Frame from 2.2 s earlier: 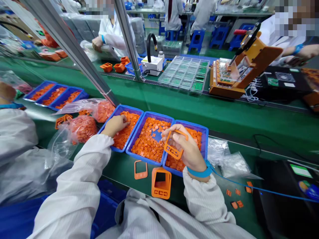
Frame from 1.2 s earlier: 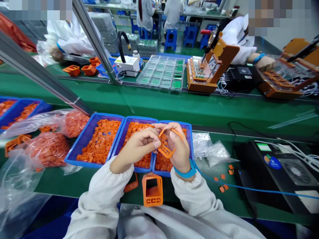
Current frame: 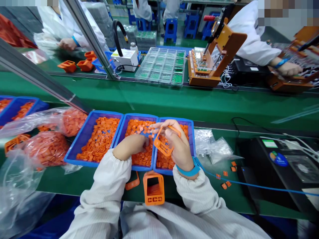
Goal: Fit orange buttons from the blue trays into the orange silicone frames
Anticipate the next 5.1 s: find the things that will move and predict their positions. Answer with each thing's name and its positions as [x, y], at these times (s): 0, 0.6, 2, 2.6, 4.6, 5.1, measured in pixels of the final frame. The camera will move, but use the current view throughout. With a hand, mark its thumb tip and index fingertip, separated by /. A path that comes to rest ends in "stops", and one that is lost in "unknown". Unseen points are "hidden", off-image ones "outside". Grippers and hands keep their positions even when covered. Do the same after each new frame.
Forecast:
orange silicone frame: [167, 140] [170, 137] [165, 138] [161, 144] [173, 137] [177, 134]
left hand: [143, 150]/[147, 148] [151, 140]/[153, 143] [157, 136]/[153, 130] [156, 138]/[159, 143] [167, 154]/[173, 158] unknown
right hand: [165, 129]/[163, 127] [168, 126]/[168, 125] [154, 167]/[170, 138] [140, 169]/[162, 151] [184, 161]/[181, 131] [192, 154]/[186, 127]

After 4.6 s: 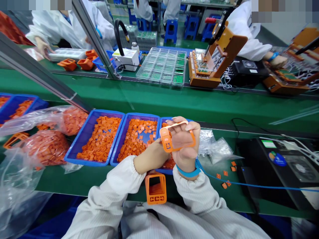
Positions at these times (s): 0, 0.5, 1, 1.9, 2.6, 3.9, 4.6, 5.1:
orange silicone frame: [177, 137] [182, 134] [184, 133] [186, 132] [168, 141] [128, 192] [133, 184] [133, 184]
orange silicone frame: [156, 189] [156, 189] [156, 189] [156, 189] [156, 189] [156, 189] [156, 190] [146, 178]
right hand: [189, 160]/[185, 130] [197, 153]/[189, 127] [203, 149]/[194, 125] [211, 142]/[195, 124] [188, 133]/[165, 129] [184, 121]/[171, 126] [187, 123]/[178, 131] [150, 149]/[142, 143]

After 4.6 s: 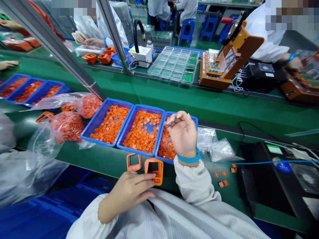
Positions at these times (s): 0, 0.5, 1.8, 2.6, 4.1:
orange silicone frame: [154, 171] [146, 152] [161, 131] [171, 123] [166, 128]
left hand: [153, 190]/[152, 185] [146, 166]/[144, 169] [118, 112]/[117, 114] [156, 118]/[150, 121] [160, 116]/[162, 123]
right hand: [188, 112]/[178, 119] [152, 129]/[146, 125] [155, 123]/[155, 119] [177, 113]/[175, 112] [161, 137]/[166, 129]

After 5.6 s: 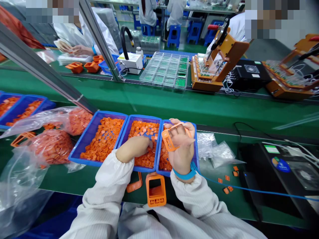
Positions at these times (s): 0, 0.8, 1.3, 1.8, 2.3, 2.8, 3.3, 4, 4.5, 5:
small orange button: hidden hidden hidden hidden hidden hidden hidden hidden [153, 146] [164, 146]
right hand: [194, 139]/[183, 127] [197, 136]/[184, 126] [194, 136]/[181, 126] [194, 135]/[182, 126] [195, 135]/[182, 126] [193, 135]/[182, 126] [192, 131]/[182, 126] [192, 129]/[183, 126] [188, 128]/[181, 126] [176, 130]/[165, 126]

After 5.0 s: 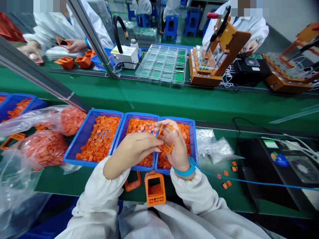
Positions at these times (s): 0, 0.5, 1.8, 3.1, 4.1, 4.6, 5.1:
orange silicone frame: [167, 139] [165, 140] [179, 137] [175, 137] stops
left hand: [160, 148]/[162, 147] [162, 146]/[162, 149] [164, 160]/[164, 164] unknown
right hand: [174, 128]/[162, 125] [169, 130]/[153, 127] [194, 125]/[174, 121] [194, 124]/[174, 122] [193, 126]/[177, 123] [191, 130]/[178, 128] [195, 129]/[180, 129]

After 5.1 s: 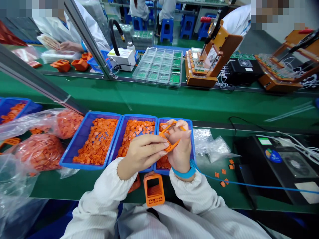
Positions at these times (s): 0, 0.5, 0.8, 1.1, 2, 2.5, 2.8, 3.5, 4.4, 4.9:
orange silicone frame: [170, 136] [167, 139] [160, 141] [165, 141] [127, 188] [131, 191] stops
orange silicone frame: [154, 190] [154, 190] [154, 190] [154, 190] [154, 190] [154, 190] [153, 191] [152, 164] [155, 152] [171, 139]
small orange button: hidden hidden hidden hidden hidden hidden hidden hidden [130, 139] [146, 133]
left hand: [167, 152]/[170, 148] [161, 149]/[166, 144] [157, 148]/[159, 145] [162, 154]/[167, 148] [134, 193]/[133, 190] [152, 214]/[143, 199] [156, 212]/[144, 199] [99, 143]/[100, 139] [127, 138]/[127, 134] [147, 134]/[146, 131]
right hand: [191, 129]/[177, 129] [186, 130]/[174, 132] [174, 135]/[166, 134] [177, 131]/[169, 131] [159, 144]/[150, 147] [166, 141]/[157, 146] [170, 139]/[161, 145] [139, 166]/[134, 153] [144, 151]/[141, 143] [172, 169]/[176, 133]

